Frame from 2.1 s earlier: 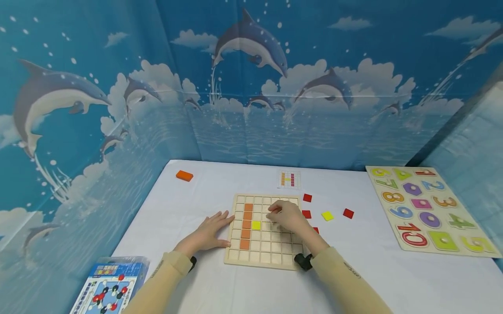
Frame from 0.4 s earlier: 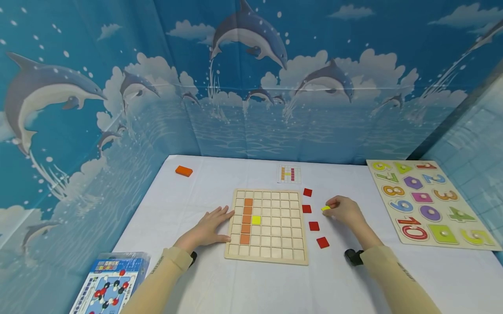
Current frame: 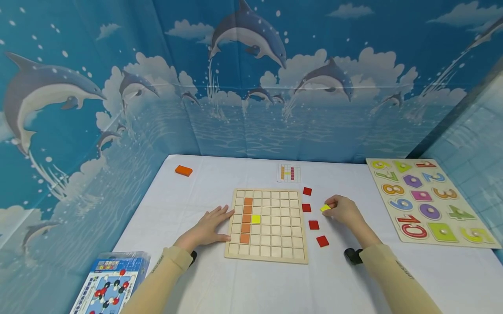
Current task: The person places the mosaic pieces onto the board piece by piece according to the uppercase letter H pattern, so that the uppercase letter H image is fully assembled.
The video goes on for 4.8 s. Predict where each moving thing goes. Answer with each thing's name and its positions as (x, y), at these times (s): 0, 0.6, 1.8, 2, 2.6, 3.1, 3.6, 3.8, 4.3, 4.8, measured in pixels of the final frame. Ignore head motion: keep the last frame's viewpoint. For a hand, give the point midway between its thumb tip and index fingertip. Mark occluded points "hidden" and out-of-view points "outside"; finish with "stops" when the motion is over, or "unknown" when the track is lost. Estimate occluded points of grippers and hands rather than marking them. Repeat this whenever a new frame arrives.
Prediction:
yellow square tile: (325, 208) (326, 208) (276, 212) (269, 213) (265, 219) stops
right hand: (334, 210) (333, 210) (286, 210) (278, 212) (274, 218) (274, 218) (287, 213) (300, 215) (323, 225) (327, 236)

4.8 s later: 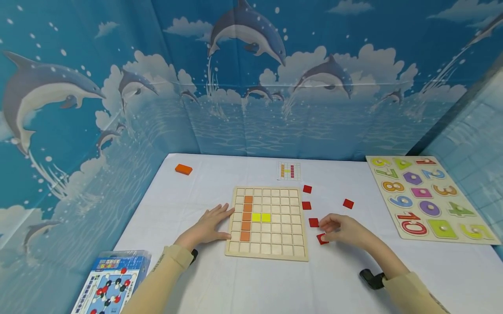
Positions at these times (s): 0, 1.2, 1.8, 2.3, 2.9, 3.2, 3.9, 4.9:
red square tile: (322, 239) (324, 237) (313, 224) (288, 199) (277, 200) stops
right hand: (327, 233) (328, 241) (319, 226) (295, 198) (284, 197) (282, 199) (283, 198) (323, 214)

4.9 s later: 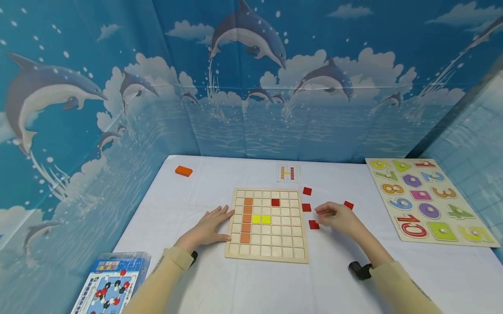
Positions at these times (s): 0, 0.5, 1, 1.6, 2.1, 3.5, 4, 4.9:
red square tile: (314, 224) (314, 224) (313, 224) (314, 224) (315, 223) (277, 208) stops
right hand: (323, 216) (321, 219) (320, 223) (318, 225) (319, 226) (285, 206) (283, 209) (291, 201)

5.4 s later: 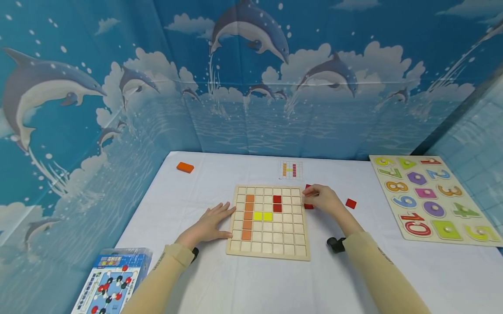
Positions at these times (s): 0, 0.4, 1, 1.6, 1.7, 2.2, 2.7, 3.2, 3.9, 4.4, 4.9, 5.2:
red square tile: (308, 206) (308, 206) (307, 205) (309, 205) (309, 205) (310, 205) (299, 203) (282, 211) (278, 217) stops
right hand: (310, 196) (315, 199) (315, 203) (315, 206) (315, 206) (318, 205) (306, 202) (291, 208) (287, 215) (285, 216) (286, 215) (303, 207)

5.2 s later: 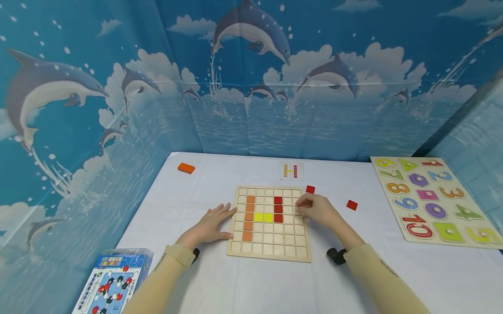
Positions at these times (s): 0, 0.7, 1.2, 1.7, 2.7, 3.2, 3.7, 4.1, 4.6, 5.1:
red square tile: (352, 205) (352, 205) (351, 205) (352, 203) (331, 204) (296, 219) (280, 226) stops
right hand: (304, 208) (356, 199) (360, 202) (359, 205) (338, 205) (303, 218) (288, 226) (287, 227) (288, 228) (297, 216)

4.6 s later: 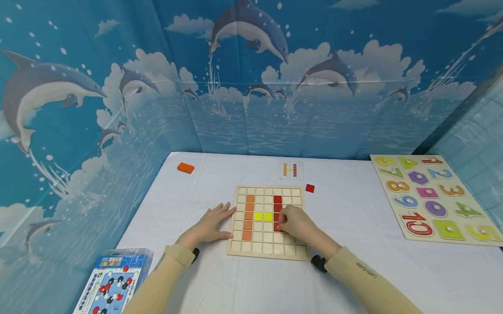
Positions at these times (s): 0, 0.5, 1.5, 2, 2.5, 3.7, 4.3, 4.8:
red square tile: (310, 188) (310, 188) (309, 188) (309, 187) (311, 189) (286, 225) (279, 238) (278, 237)
right hand: (287, 227) (297, 215) (320, 187) (317, 188) (320, 192) (295, 223) (288, 237) (286, 237)

